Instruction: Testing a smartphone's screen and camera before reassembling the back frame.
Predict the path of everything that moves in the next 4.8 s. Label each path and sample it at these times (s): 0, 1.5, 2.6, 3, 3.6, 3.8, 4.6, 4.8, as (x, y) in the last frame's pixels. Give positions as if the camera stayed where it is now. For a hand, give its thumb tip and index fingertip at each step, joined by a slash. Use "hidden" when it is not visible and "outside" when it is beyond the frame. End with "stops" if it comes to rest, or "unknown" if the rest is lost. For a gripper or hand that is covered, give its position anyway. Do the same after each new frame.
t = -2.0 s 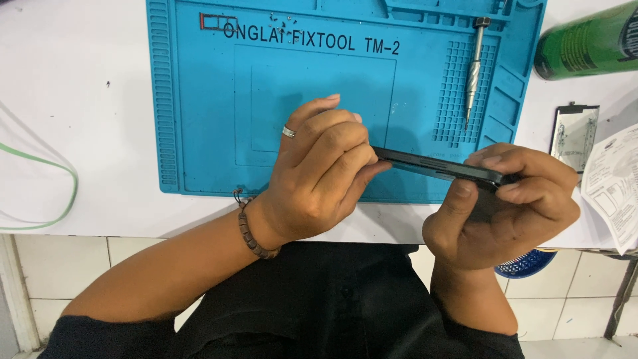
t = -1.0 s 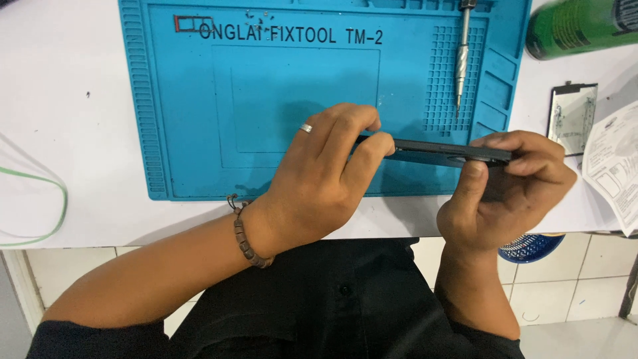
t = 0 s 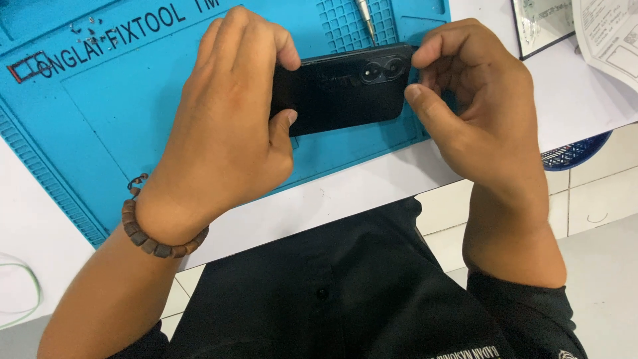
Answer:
black smartphone: (324, 94) (315, 102) (294, 100) (305, 101) (305, 105) (305, 105) (298, 115) (294, 119)
phone back cover: (327, 98) (319, 113) (303, 114) (314, 119) (311, 120) (309, 121) (299, 131) (293, 134)
left hand: (282, 117)/(286, 69) (257, 132)/(283, 100) (251, 98)/(279, 102) (248, 88)/(275, 103) (256, 94)/(277, 116) (256, 99)/(277, 115) (294, 113)/(251, 128) (273, 111)/(244, 133)
right hand: (416, 85)/(418, 61) (348, 100)/(376, 68) (304, 110)/(320, 97) (305, 103)/(322, 100) (312, 103)/(326, 106) (311, 103)/(325, 107) (314, 111)/(327, 118) (310, 114)/(327, 121)

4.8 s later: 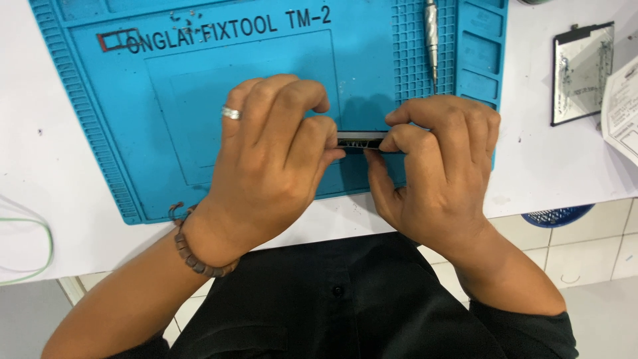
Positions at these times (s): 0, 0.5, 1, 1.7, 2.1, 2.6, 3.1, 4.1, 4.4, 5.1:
black smartphone: (365, 137) (353, 134) (344, 130) (346, 132) (350, 142) (349, 140) (369, 144) (378, 117) (403, 113) (412, 105)
phone back cover: (361, 150) (341, 148) (336, 147) (334, 156) (334, 172) (367, 179) (375, 180) (367, 179) (404, 175) (409, 204)
left hand: (346, 126)/(320, 140) (335, 129)/(310, 140) (325, 133)/(310, 142) (297, 134)/(307, 139) (298, 161)/(315, 153) (307, 179)/(344, 161) (294, 147)/(308, 169) (292, 122)/(316, 142) (307, 128)/(354, 138) (350, 148)/(379, 138)
right hand: (377, 134)/(394, 144) (351, 137)/(372, 142) (350, 133)/(356, 139) (364, 134)/(354, 153) (367, 158)/(358, 167) (378, 156)/(391, 158) (419, 169)/(412, 168) (419, 167)/(405, 188) (386, 154)/(388, 155) (421, 184)/(396, 199)

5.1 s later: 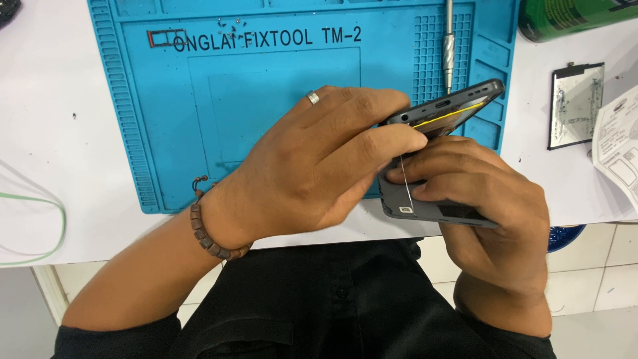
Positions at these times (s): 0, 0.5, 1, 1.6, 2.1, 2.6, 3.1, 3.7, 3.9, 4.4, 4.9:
black smartphone: (442, 113) (462, 136) (483, 169) (460, 139) (390, 117) (374, 135) (375, 137) (367, 136) (367, 138) (366, 138) (358, 133)
phone back cover: (429, 202) (431, 219) (439, 245) (466, 218) (401, 163) (368, 172) (355, 176) (347, 187) (345, 190) (350, 163) (310, 160)
left hand: (379, 148)/(411, 139) (399, 160)/(430, 155) (408, 168)/(450, 146) (405, 178)/(422, 105) (320, 147)/(330, 130) (298, 133)/(316, 136) (298, 144)/(303, 145) (293, 143)/(293, 153) (288, 144)/(293, 156) (278, 146)/(292, 152) (285, 145)/(292, 151)
right hand: (440, 186)/(418, 198) (424, 196)/(398, 186) (422, 230)/(404, 217) (450, 198)/(432, 187) (411, 177)/(405, 149) (379, 183)/(378, 154) (374, 187)/(361, 179) (371, 202)/(356, 195) (372, 207)/(356, 200) (358, 197)/(368, 166) (330, 148)/(331, 168)

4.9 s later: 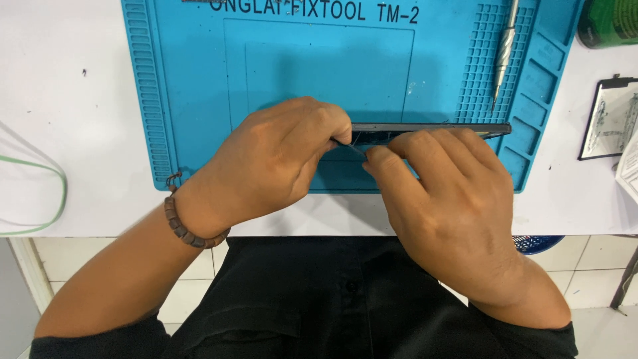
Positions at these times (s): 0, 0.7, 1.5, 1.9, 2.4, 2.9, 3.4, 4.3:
black smartphone: (417, 129) (415, 126) (378, 212) (404, 186) (393, 184) (393, 187) (387, 162) (303, 109)
phone back cover: (359, 153) (353, 167) (432, 209) (464, 194) (452, 198) (442, 214) (470, 283) (465, 148)
left hand: (330, 133)/(341, 140) (306, 144)/(339, 148) (391, 237)/(444, 160) (402, 242)/(458, 131) (392, 240)/(443, 129) (389, 239)/(444, 131) (377, 225)/(415, 90) (272, 34)/(325, 36)
right hand: (384, 142)/(382, 163) (382, 161)/(369, 174) (463, 202)/(464, 198) (432, 181)/(450, 160) (439, 198)/(457, 199) (443, 221)/(459, 223) (514, 291)/(502, 276) (408, 172)/(425, 150)

